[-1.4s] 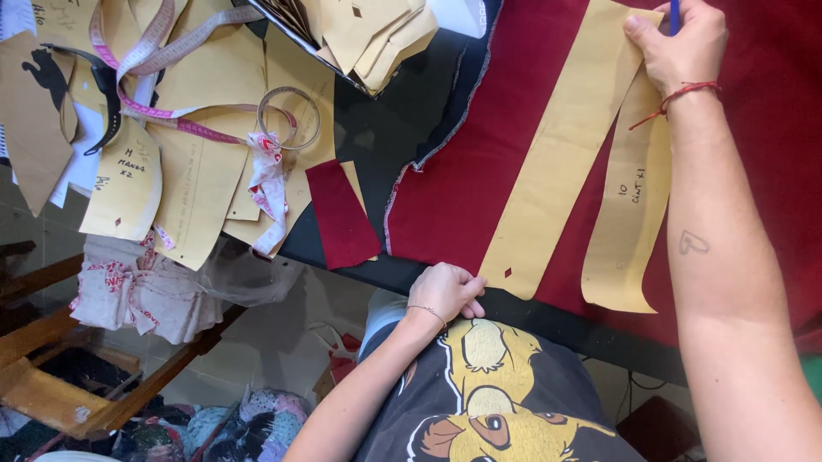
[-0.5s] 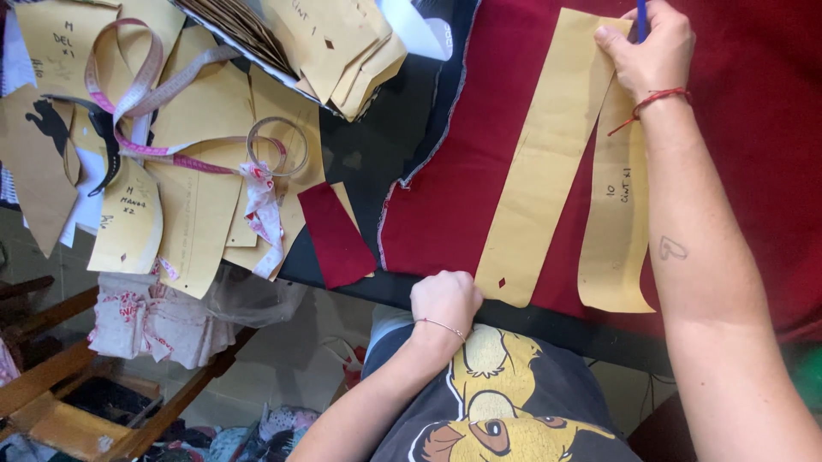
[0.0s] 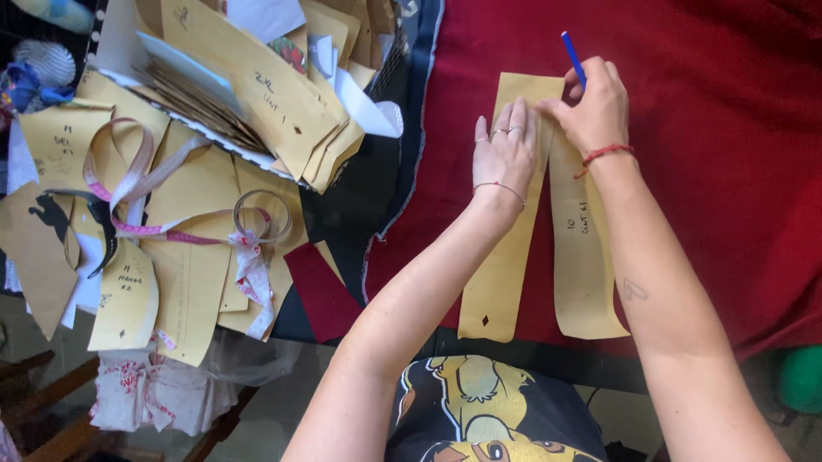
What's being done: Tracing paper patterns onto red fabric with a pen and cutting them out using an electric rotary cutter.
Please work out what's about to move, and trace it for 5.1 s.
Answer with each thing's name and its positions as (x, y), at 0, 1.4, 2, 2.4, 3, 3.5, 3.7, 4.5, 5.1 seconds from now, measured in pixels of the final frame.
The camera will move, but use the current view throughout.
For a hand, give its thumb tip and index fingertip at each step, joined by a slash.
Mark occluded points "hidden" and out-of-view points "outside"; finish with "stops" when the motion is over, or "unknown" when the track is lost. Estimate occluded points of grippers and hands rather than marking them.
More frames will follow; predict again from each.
blue pen: (573, 60) (614, 89) (556, 238) (555, 261) (551, 368) (477, 246) stops
stack of paper patterns marked 2XL: (263, 90) (263, 90) (263, 90) (263, 90) (263, 90) (263, 90) (263, 90) (210, 101) (264, 125)
left hand: (515, 167)/(531, 109) (533, 138)/(553, 98) (521, 153)/(549, 101) (513, 261)/(525, 238) (495, 318)/(519, 242) (299, 199)/(303, 190) (259, 49)/(276, 46) (166, 107)/(177, 111) (211, 116)/(264, 79)
right hand: (535, 104)/(572, 85) (592, 83)/(594, 76) (551, 225)/(546, 217) (548, 247)/(541, 238) (549, 360)/(554, 338) (450, 250)/(464, 218) (453, 252)/(463, 222) stops

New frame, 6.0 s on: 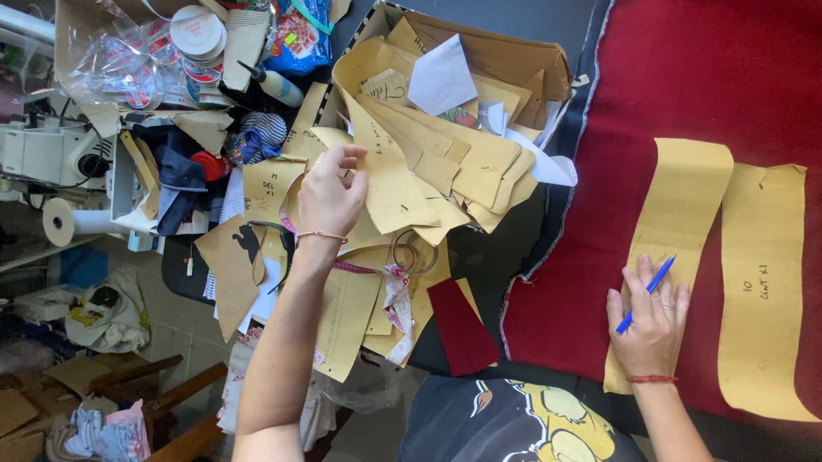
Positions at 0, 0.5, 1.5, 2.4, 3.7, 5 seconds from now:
blue pen: (645, 295) (734, 310) (821, 329) outside outside outside
paper pattern strip marked 10: (762, 287) (762, 287) (721, 268) outside stops
paper pattern strip marked 12: (392, 180) (377, 156) (764, 341) (756, 325) (764, 290) (759, 271)
left hand: (357, 176)/(365, 158) (353, 193)/(346, 143) (737, 402)/(755, 374) (704, 337)/(735, 313) (692, 426)/(717, 375) (728, 376)/(779, 353)
right hand: (614, 294)/(625, 271) (697, 299)/(714, 278) (715, 331)/(784, 320) (751, 389)/(784, 370) (805, 191)/outside (786, 167)/outside

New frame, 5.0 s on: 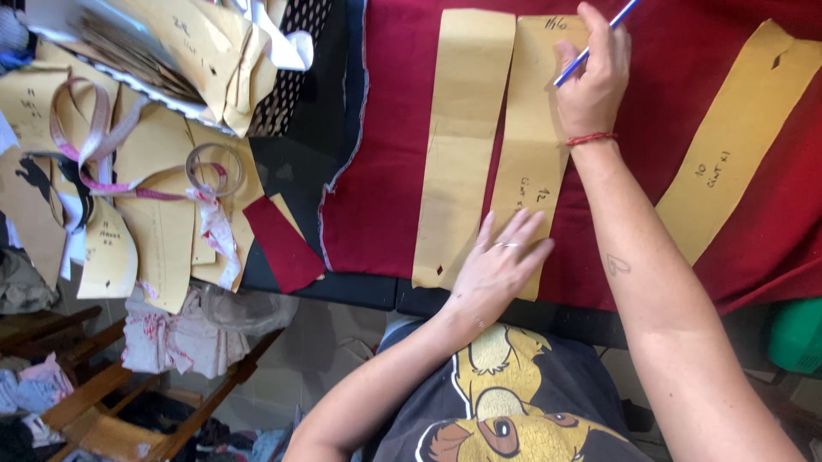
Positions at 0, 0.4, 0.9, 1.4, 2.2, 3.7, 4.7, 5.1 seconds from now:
blue pen: (596, 42) (598, 45) (595, 46) (620, 27) (631, 35) (579, 173) (547, 352) (653, 297)
paper pattern strip marked 12: (534, 160) (536, 155) (535, 152) (536, 153) (532, 159) (528, 169) (521, 200) (522, 198)
left hand: (512, 267)/(550, 240) (543, 247)/(558, 208) (539, 216)/(552, 185) (538, 235)/(550, 147) (531, 123)/(559, 77) (533, 113)/(574, 45) (505, 262)/(554, 176) (514, 282)/(554, 178)
right hand: (563, 40)/(586, 8) (565, 41)/(588, 10) (567, 42)/(587, 8) (560, 42)/(599, 2) (618, 15)/outside (573, 165)/(575, 146) (532, 340)/(533, 328) (610, 291)/(652, 264)

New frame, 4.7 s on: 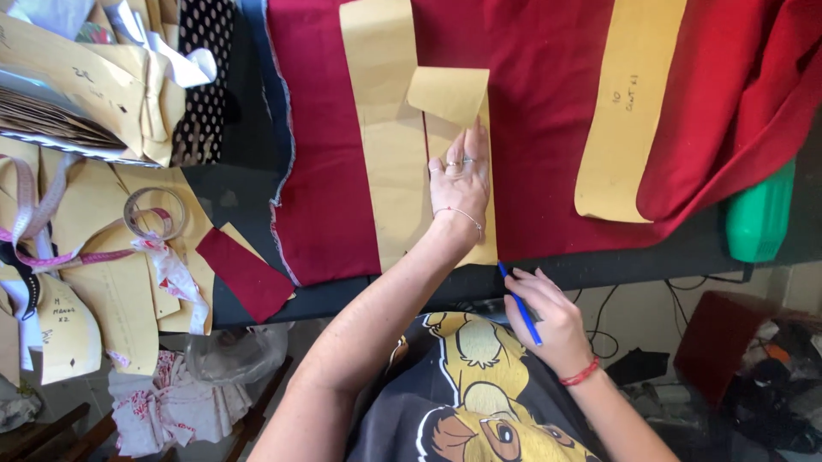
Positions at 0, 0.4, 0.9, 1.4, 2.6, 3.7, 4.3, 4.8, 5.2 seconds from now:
blue pen: (520, 304) (600, 223) (677, 309) outside (530, 11) (516, 0) outside outside outside
paper pattern strip marked 10: (629, 98) (629, 98) (619, 180) (571, 149) (521, 142) (519, 141) (527, 136) (524, 142) (523, 145)
left hand: (463, 232)/(483, 137) (477, 250)/(485, 139) (551, 283)/(544, 150) (540, 251)/(510, 261) (510, 265)/(524, 275) (522, 270)/(523, 303) (535, 105)/(548, 60) (529, 82)/(534, 46) (529, 84)/(545, 31)
right hand: (504, 298)/(501, 285) (562, 229)/(589, 190) (636, 304)/(620, 295) outside (487, 17)/(491, 6) (487, 9)/(495, 6) outside outside outside

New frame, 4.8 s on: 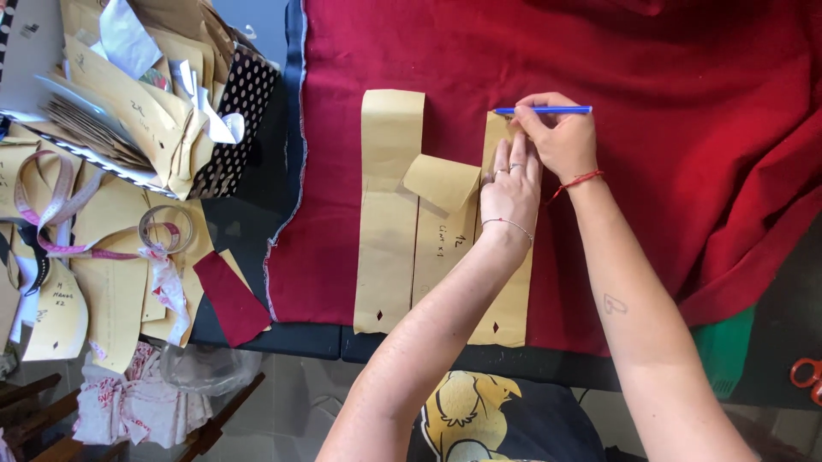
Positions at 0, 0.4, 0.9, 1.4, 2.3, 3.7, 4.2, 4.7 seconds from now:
blue pen: (545, 110) (589, 134) (555, 207) (553, 289) (525, 333) (96, 133) (90, 163) (104, 222)
paper pattern strip marked 10: (511, 228) (511, 230) (507, 230) (509, 232) (474, 274) stops
stack of paper patterns marked 2XL: (132, 113) (132, 113) (132, 113) (132, 113) (132, 113) (108, 145) hidden hidden
left hand: (521, 179)/(530, 150) (524, 179)/(544, 138) (516, 181)/(539, 137) (524, 265)/(531, 245) (372, 358)/(377, 350) (19, 125)/(32, 93) (10, 143)/(7, 136) outside/(5, 138)
right hand: (516, 106)/(519, 100) (574, 121)/(573, 115) (548, 198)/(546, 185) (543, 279)/(542, 269) (508, 327)/(534, 288) (84, 155)/(68, 138) (94, 148)/(69, 173) (97, 217)/(78, 225)

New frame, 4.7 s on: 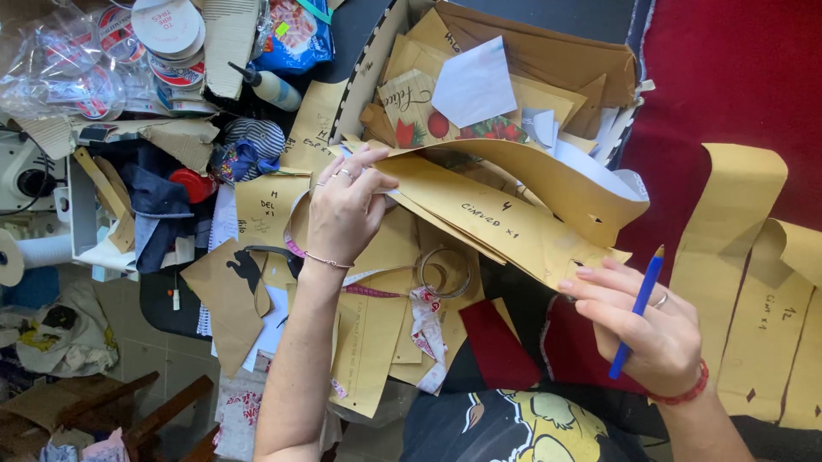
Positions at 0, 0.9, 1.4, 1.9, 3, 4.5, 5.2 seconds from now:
blue pen: (637, 312) (632, 298) (622, 334) (614, 360) (729, 366) outside outside
pair of paper patterns marked 4 and 6: (514, 212) (513, 209) (792, 177) (628, 315) stops
short paper pattern strip marked Cint: hidden hidden hidden (564, 204) (629, 257) outside outside
small paper pattern with diamond cutout: hidden (419, 204) (418, 191) (399, 181) (371, 176) stops
left hand: (374, 190)/(390, 187) (369, 193)/(393, 176) (399, 196)/(398, 183) (546, 241)/(548, 172) (555, 292)/(541, 256) outside outside
right hand: (586, 297)/(582, 308) (596, 294)/(576, 283) (799, 396)/(787, 375) (568, 377)/(572, 347) (676, 353)/(659, 344) outside outside

